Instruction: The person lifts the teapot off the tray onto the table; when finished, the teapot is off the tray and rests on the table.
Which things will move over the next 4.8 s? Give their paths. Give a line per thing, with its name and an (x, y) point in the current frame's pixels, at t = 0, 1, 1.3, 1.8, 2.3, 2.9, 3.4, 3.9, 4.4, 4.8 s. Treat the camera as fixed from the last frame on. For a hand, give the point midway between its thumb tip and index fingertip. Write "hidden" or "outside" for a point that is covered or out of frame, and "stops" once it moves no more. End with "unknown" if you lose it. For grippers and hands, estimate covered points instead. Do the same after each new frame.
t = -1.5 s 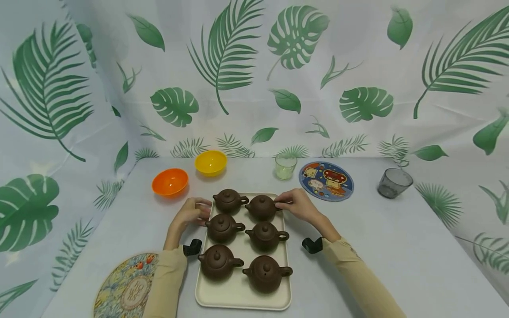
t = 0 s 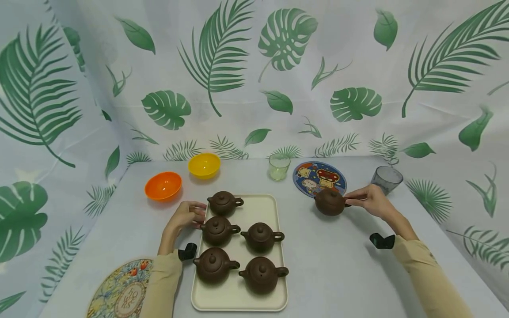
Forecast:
brown clay teapot: (223, 202) (223, 202) (223, 202) (223, 202) (223, 203) (235, 201) (280, 193) (290, 200) stops
right hand: (353, 199) (342, 191) (300, 185) (247, 196) (244, 200) (259, 194) (303, 189) (314, 195) (313, 193) (287, 213)

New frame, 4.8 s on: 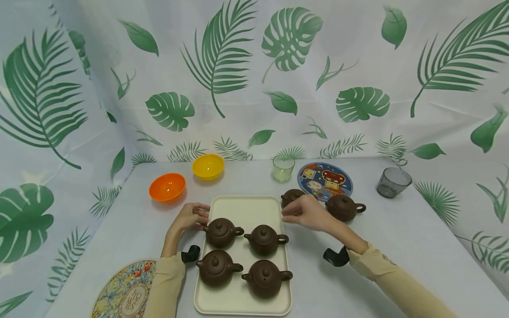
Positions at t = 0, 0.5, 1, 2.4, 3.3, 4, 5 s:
brown clay teapot: (263, 238) (264, 239) (274, 237) (352, 235) stops
brown clay teapot: (220, 232) (220, 232) (220, 232) (220, 232) (220, 232) (221, 232) (233, 228)
right hand: (291, 215) (286, 239) (297, 232) (377, 232) (304, 212) (245, 227) (256, 224)

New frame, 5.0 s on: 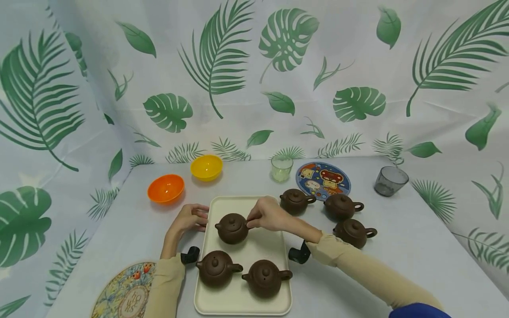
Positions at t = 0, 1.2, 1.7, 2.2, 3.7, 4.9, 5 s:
brown clay teapot: (232, 228) (299, 228) stops
brown clay teapot: (264, 277) (264, 277) (264, 277) (264, 277) (337, 260) (364, 268) (365, 267)
right hand: (255, 224) (321, 224) (321, 222) (295, 248) (363, 257) (390, 263) (389, 256)

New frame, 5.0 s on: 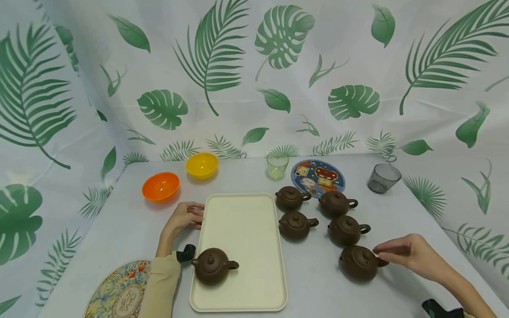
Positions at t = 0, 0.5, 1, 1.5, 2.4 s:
brown clay teapot: (212, 266) (212, 266) (212, 266) (212, 266) (264, 257)
right hand: (383, 252) (304, 248) (245, 267) (235, 265) (289, 251)

